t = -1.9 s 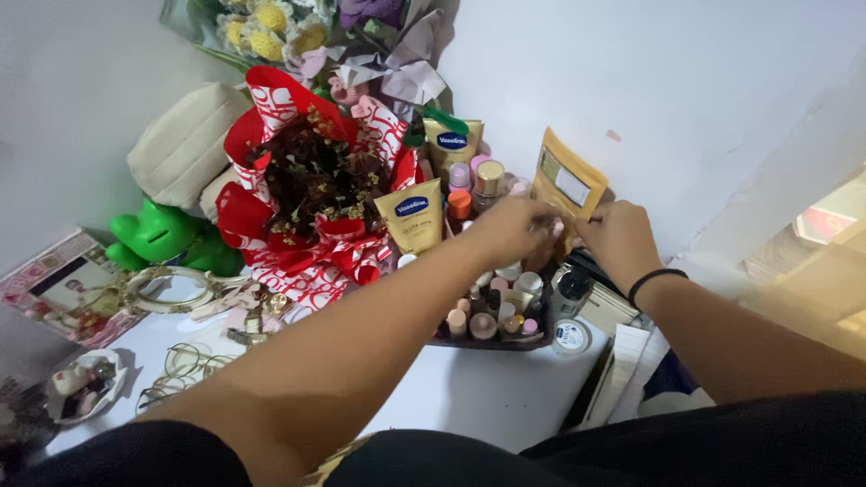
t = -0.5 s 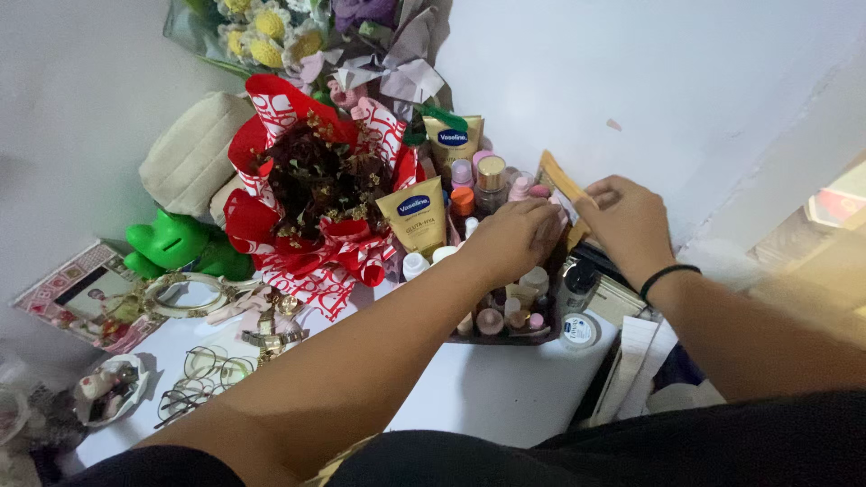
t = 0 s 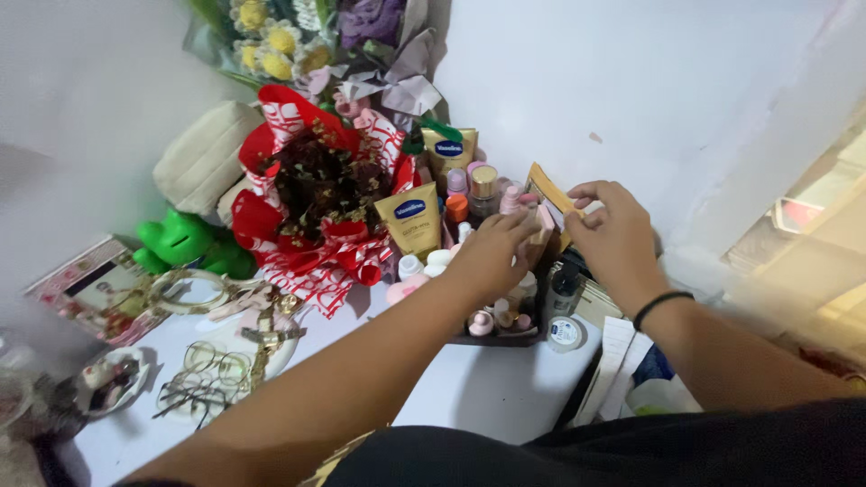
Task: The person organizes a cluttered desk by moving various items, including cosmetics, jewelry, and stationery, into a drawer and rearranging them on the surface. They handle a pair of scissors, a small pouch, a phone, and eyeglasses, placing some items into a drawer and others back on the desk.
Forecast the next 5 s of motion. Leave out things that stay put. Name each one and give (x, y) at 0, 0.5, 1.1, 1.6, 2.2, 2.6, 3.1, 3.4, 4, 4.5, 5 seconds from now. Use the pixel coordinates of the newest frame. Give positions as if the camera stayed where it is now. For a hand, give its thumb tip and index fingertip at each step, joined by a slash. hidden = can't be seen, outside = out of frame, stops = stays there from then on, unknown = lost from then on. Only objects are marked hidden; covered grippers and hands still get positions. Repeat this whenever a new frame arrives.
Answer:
left hand: (521, 258)/(537, 226) (450, 401)/(449, 360) outside outside outside outside outside outside outside outside outside
right hand: (569, 216)/(574, 199) (461, 385)/(446, 363) outside outside outside outside outside outside outside outside outside

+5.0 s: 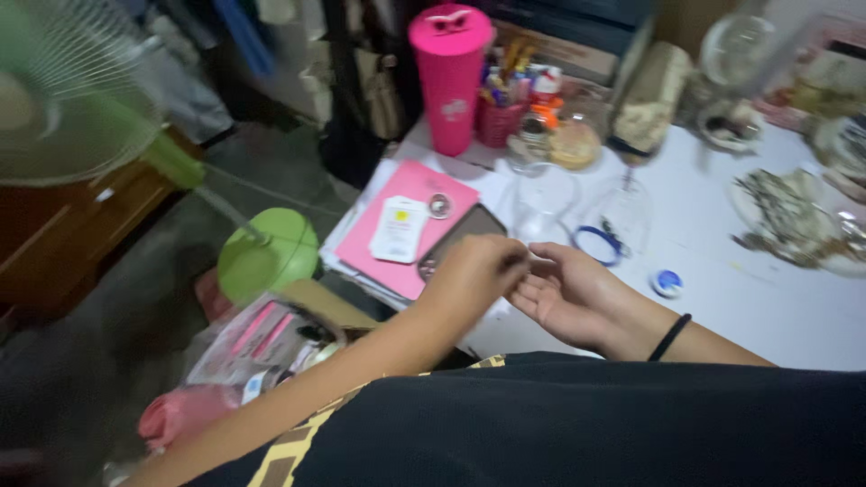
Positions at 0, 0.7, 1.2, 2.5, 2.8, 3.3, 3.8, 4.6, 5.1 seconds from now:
dark gray phone: (460, 237) (476, 252) (597, 294) outside outside outside outside outside outside
left hand: (521, 267)/(521, 259) (436, 194)/(434, 184) (533, 274)/(579, 261) outside outside outside outside outside (861, 299)/outside
right hand: (535, 248)/(514, 257) (482, 270)/(479, 269) (629, 286)/(632, 303) outside outside outside outside outside outside

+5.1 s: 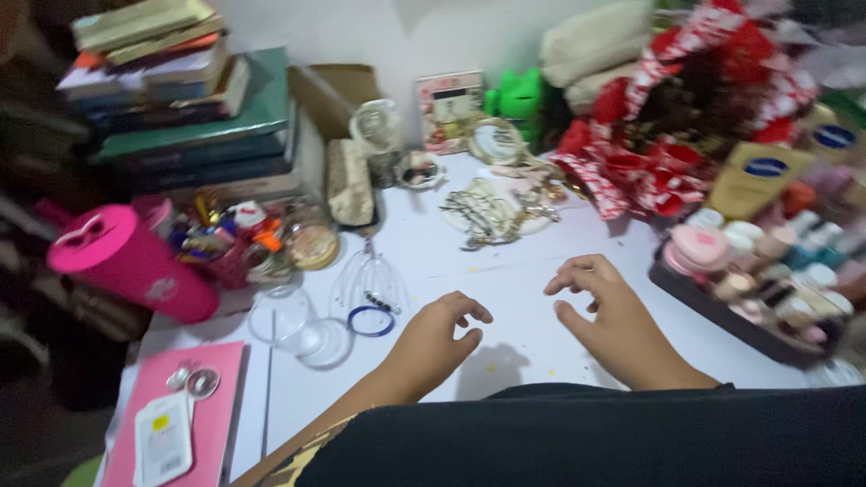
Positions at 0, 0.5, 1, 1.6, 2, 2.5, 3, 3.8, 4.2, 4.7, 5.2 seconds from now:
clear plastic scrap: hidden hidden hidden (525, 225) (519, 285) (589, 477) outside hidden hidden hidden hidden
blue bangle: (371, 321) (371, 321) (371, 321) (371, 321) (371, 321) (371, 321) (371, 321) (371, 321) (371, 321) (371, 321) (390, 319)
left hand: (479, 338)/(485, 326) (454, 279)/(457, 270) (469, 221)/(467, 216) (521, 227)/(512, 228) (521, 298)/(522, 293) (585, 479)/(596, 466) outside outside outside outside/(540, 471) (399, 370)/(401, 347)
right hand: (557, 310)/(552, 297) (560, 243)/(558, 230) (571, 203)/(566, 198) (552, 256)/(544, 239) (554, 333)/(540, 314) outside outside outside outside outside (493, 457)/(492, 433)

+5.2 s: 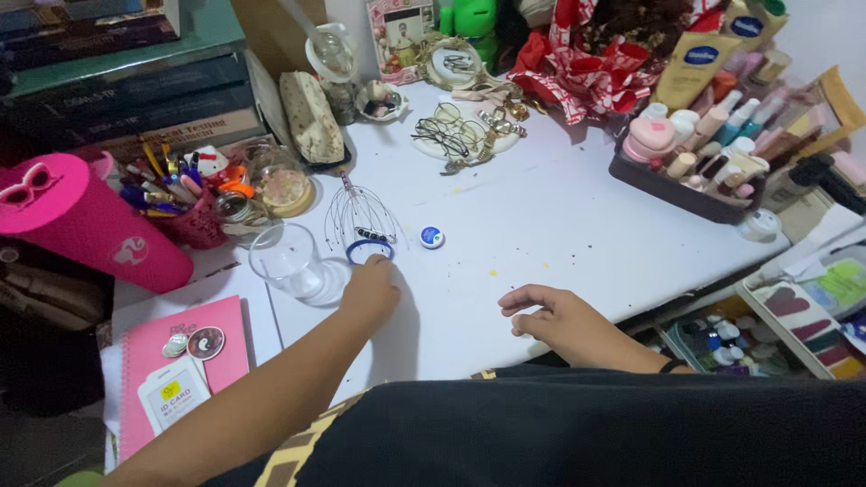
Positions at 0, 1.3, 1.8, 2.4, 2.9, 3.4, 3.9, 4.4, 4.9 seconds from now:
blue bangle: (369, 252) (535, 246) (535, 234) (549, 251) (575, 240) (514, 239) (501, 257) stops
wire scalp massager: (356, 212) (355, 219) (483, 232) (499, 263) (445, 213) (416, 234) (414, 220) (478, 166) (418, 115)
black beaded hair clip: (374, 235) hidden (500, 240) (534, 256) (559, 230) (493, 242) (482, 247) (470, 252) (470, 252)
left hand: (393, 290)/(390, 270) (418, 232)/(417, 230) (517, 199)/(513, 194) (470, 256)/(479, 232) (447, 246)/(441, 243) (427, 293)/(420, 290) (426, 277)/(422, 273) (507, 200)/(472, 158) (449, 118)/(430, 90)
right hand: (512, 328)/(504, 312) (546, 214)/(534, 229) (548, 213)/(535, 214) (559, 228)/(551, 237) (582, 210)/(574, 219) (510, 227)/(511, 240) (455, 220)/(450, 208) (490, 166)/(497, 159) (466, 90)/(457, 62)

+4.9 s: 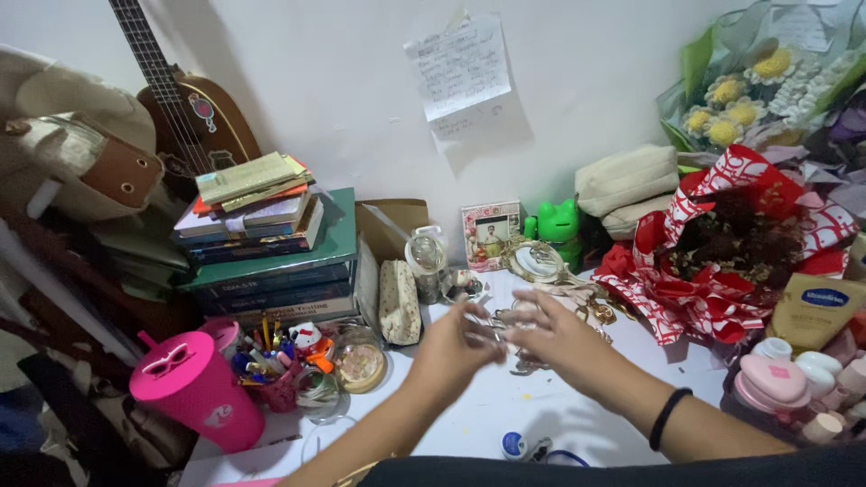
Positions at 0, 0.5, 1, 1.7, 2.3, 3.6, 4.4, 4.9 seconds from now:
wire scalp massager: (480, 318) (413, 233) (413, 218) (412, 201) (412, 200) (412, 200) hidden hidden
white shell-shaped trinket dish: (464, 288) (464, 288) (464, 288) (464, 288) (464, 288) (458, 290) (466, 376) outside
small Hello Kitty plush: hidden hidden (453, 263) (453, 263) (453, 263) (458, 279) (460, 360) (462, 473)
left hand: (499, 352)/(485, 321) (426, 253)/(415, 245) (424, 231)/(416, 223) (421, 231)/(396, 212) (421, 227)/(437, 207) (457, 297)/(454, 305) (454, 392)/(454, 403) outside
right hand: (514, 335)/(513, 299) (505, 325)/(504, 313) (519, 324)/(522, 316) (512, 341)/(515, 332) (513, 352)/(514, 340) (562, 377)/(561, 370) (541, 395)/(534, 390) (488, 460)/(485, 456)

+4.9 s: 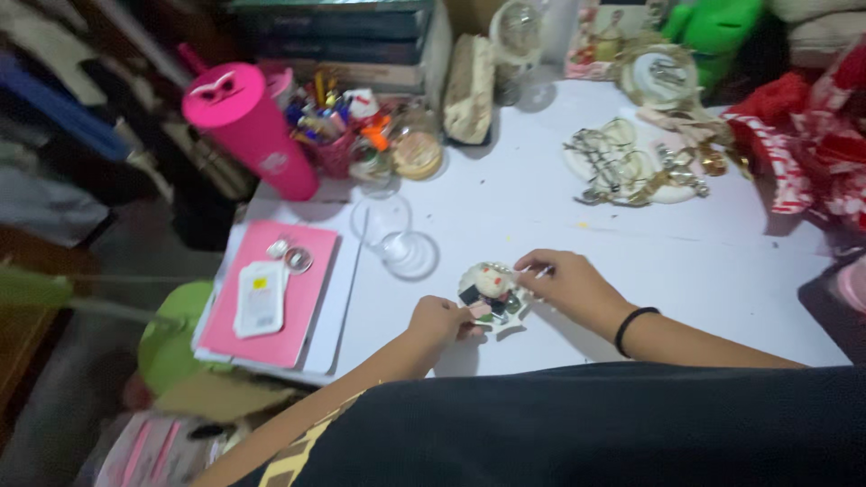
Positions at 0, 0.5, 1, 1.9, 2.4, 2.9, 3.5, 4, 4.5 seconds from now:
black beaded hair clip: hidden hidden hidden (583, 279) (485, 293) hidden hidden hidden hidden
white shell-shaped trinket dish: (492, 296) (499, 304) (505, 293) (502, 281) stops
small Hello Kitty plush: (491, 281) (474, 306) (426, 336) (405, 345) (403, 375) (460, 314) (498, 303) (607, 344) (607, 344)
small round blue-lidded tin: (547, 262) (547, 262) (547, 262) (547, 262) (547, 262) (547, 262) (566, 265) (687, 344) outside
left hand: (474, 312)/(468, 322) (484, 323)/(474, 293) (438, 361)/(421, 319) (424, 364)/(397, 334) (430, 390)/(400, 359) (488, 329)/(454, 290) (513, 311)/(488, 292) (700, 355)/(690, 348) outside
right hand: (521, 280)/(519, 275) (501, 289)/(501, 282) (500, 289)/(497, 277) (575, 301)/(573, 285) (481, 298)/(482, 277) (571, 305)/(570, 287) (562, 292)/(566, 261) (715, 394)/(731, 346) outside

